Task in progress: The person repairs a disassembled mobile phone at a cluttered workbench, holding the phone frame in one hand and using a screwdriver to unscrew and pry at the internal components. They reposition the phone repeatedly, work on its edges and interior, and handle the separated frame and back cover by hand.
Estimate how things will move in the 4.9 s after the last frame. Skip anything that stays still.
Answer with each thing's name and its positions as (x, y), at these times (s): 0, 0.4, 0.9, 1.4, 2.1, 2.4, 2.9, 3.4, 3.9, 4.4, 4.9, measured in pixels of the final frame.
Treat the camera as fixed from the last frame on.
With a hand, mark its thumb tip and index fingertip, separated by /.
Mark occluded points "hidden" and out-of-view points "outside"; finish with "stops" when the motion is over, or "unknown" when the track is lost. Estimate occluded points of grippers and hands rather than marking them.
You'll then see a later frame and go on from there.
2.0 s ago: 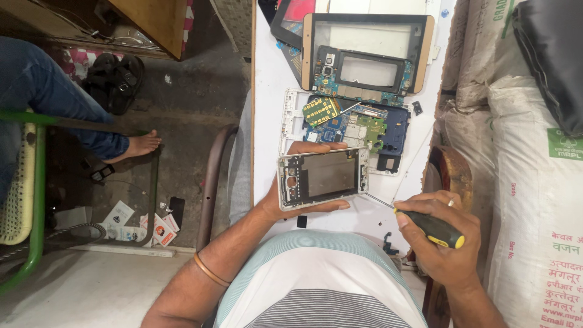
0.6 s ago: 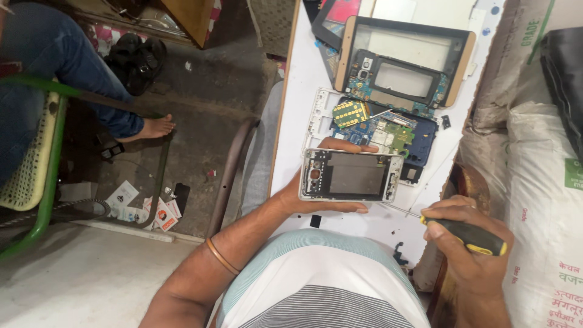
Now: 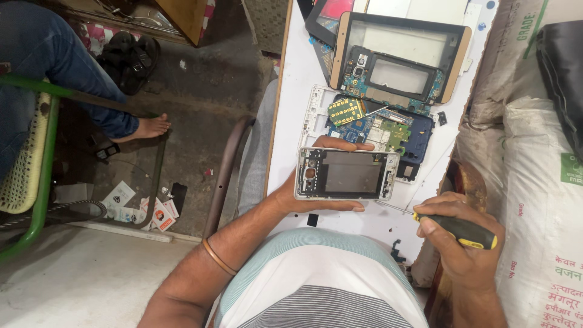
black and yellow screwdriver: (437, 222) (423, 220) (362, 223) (354, 189) (361, 210) stops
left hand: (359, 210)/(356, 152) (360, 213)/(359, 154) (354, 217)/(362, 155) (358, 222)/(365, 162) (352, 217)/(365, 153) (353, 217)/(363, 156) (353, 218)/(366, 154) stops
right hand: (425, 224)/(422, 209) (411, 223)/(407, 209) (348, 231)/(344, 212) (343, 193)/(342, 174) (344, 213)/(344, 194) stops

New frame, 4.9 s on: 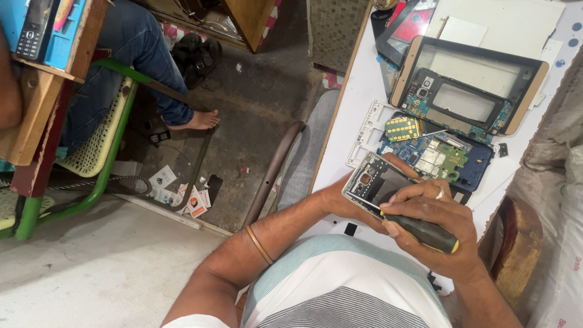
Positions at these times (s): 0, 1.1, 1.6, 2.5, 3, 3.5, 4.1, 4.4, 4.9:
black and yellow screwdriver: (404, 222) (417, 195) (416, 197) (486, 250) (472, 211) (460, 211) (467, 210) stops
left hand: (389, 237)/(413, 176) (392, 237)/(410, 181) (392, 239)/(409, 178) (390, 226)/(398, 167) (382, 220)/(395, 158) (375, 226)/(405, 166) (380, 230)/(414, 168) (381, 231)/(417, 169) (379, 233)/(416, 173)
right hand: (387, 226)/(388, 207) (401, 195)/(406, 180) (400, 196)/(406, 179) (470, 248)/(478, 234) (440, 218)/(463, 200) (433, 219)/(453, 202) (442, 220)/(459, 205) stops

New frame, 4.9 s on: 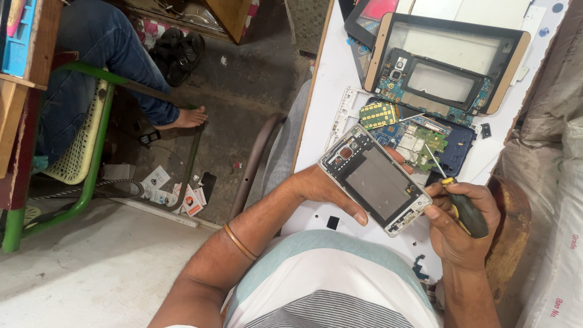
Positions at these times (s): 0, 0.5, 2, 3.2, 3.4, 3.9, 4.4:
black and yellow screwdriver: (455, 196) (452, 195) (463, 188) (402, 197) (399, 197) (418, 168) (399, 197)
left hand: (363, 226)/(401, 161) (362, 225)/(396, 162) (368, 224)/(399, 162) (369, 223)/(394, 185) (371, 225)/(395, 187) (367, 219)/(386, 177) (369, 224)/(394, 171)
right hand: (432, 212)/(450, 192) (429, 211)/(448, 188) (444, 202)/(460, 187) (396, 196)/(397, 180) (393, 199)/(396, 183) (412, 167)/(418, 153) (387, 192)/(393, 179)

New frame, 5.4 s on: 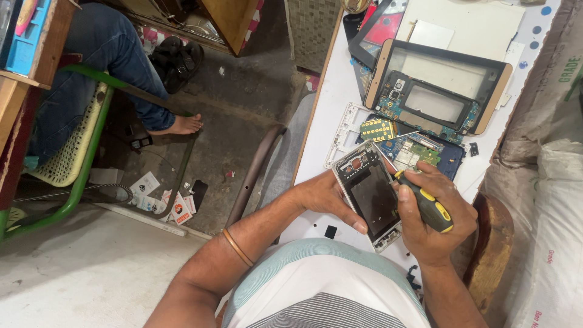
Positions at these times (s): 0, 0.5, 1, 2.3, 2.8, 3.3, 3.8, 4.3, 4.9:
white phone frame: (373, 195) (370, 197) (367, 200) (357, 194) (356, 184) (356, 182) (356, 182) (357, 183) (355, 176)
black and yellow screwdriver: (412, 190) (404, 198) (400, 217) (441, 253) (454, 265) (424, 272) (422, 260) (417, 253) (419, 244)
left hand: (361, 230)/(379, 188) (361, 232)/(387, 178) (355, 238)/(389, 179) (350, 239)/(378, 176) (358, 225)/(367, 162) (367, 217)/(359, 160) (368, 216)/(359, 162) (371, 216)/(359, 162) (375, 206)/(354, 155)
right hand: (407, 185)/(410, 174) (397, 193)/(401, 182) (390, 224)/(391, 205) (428, 259)/(425, 242) (442, 265)/(447, 251) (413, 267)/(423, 262) (411, 256)/(420, 248) (406, 251)/(415, 243) (410, 243)/(419, 234)

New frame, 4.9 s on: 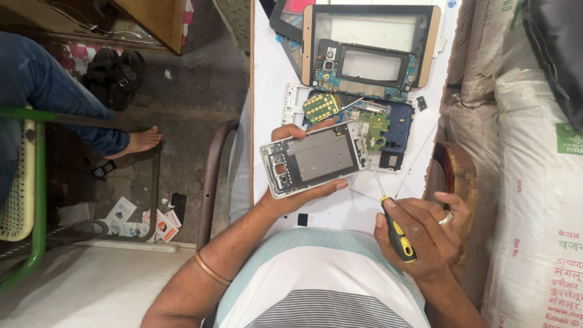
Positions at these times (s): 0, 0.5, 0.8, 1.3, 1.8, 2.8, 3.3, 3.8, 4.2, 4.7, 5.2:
white phone frame: (314, 159) (315, 160) (315, 160) (317, 161) (317, 160) (334, 165) (336, 167) (337, 170) (219, 122) (209, 109) (234, 97)
black and yellow screwdriver: (391, 212) (389, 204) (388, 207) (385, 200) (379, 170) (331, 192) (333, 223) (352, 227) (446, 198) (435, 201) (413, 184)
left hand: (342, 185)/(308, 138) (344, 185)/(310, 139) (344, 185)/(310, 139) (345, 186)/(312, 139) (343, 186)/(311, 138) (351, 202)/(350, 142) (344, 210)/(348, 145) (349, 211)/(355, 147) (266, 141)/(220, 87) (246, 133)/(214, 70) (190, 116)/(266, 79)
right hand: (383, 213)/(389, 203) (381, 205)/(386, 195) (379, 209)/(385, 200) (376, 200)/(381, 189) (370, 173)/(378, 162) (320, 192)/(319, 179) (322, 228)/(319, 215) (345, 234)/(338, 220) (446, 207)/(447, 193) (422, 223)/(430, 201) (373, 289)/(380, 278)

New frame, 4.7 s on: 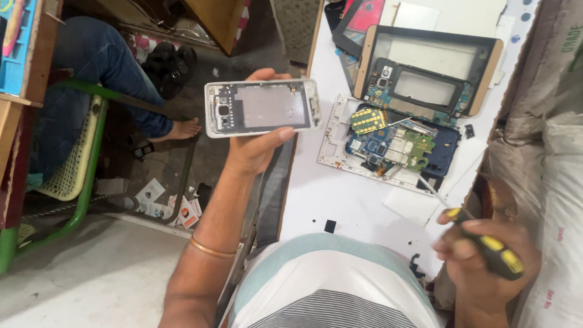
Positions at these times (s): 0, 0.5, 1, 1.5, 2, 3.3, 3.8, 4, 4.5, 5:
white phone frame: (262, 108) (287, 99) (356, 155) (364, 168) (364, 163) (360, 160) (360, 157) (361, 155) (360, 153) (357, 150)
black and yellow screwdriver: (471, 228) (449, 207) (430, 190) (405, 193) (398, 195) (396, 196) (396, 196) (396, 195) (397, 196) (415, 203)
left hand: (293, 134)/(273, 73) (247, 112)/(319, 87) (312, 142)/(379, 153) (328, 152)/(385, 171) (327, 147)/(383, 163) (324, 145)/(380, 158) (322, 142)/(380, 155) (323, 140)/(381, 153) (321, 139)/(379, 149) (321, 138)/(379, 148)
right hand: (454, 246)/(465, 227) (395, 303)/(406, 293) (410, 195)/(425, 179) (391, 204)/(401, 189) (382, 205)/(393, 190) (381, 204)/(391, 189) (383, 205)/(392, 190) (384, 204)/(393, 189) (382, 205)/(393, 190) (407, 215)/(424, 191)

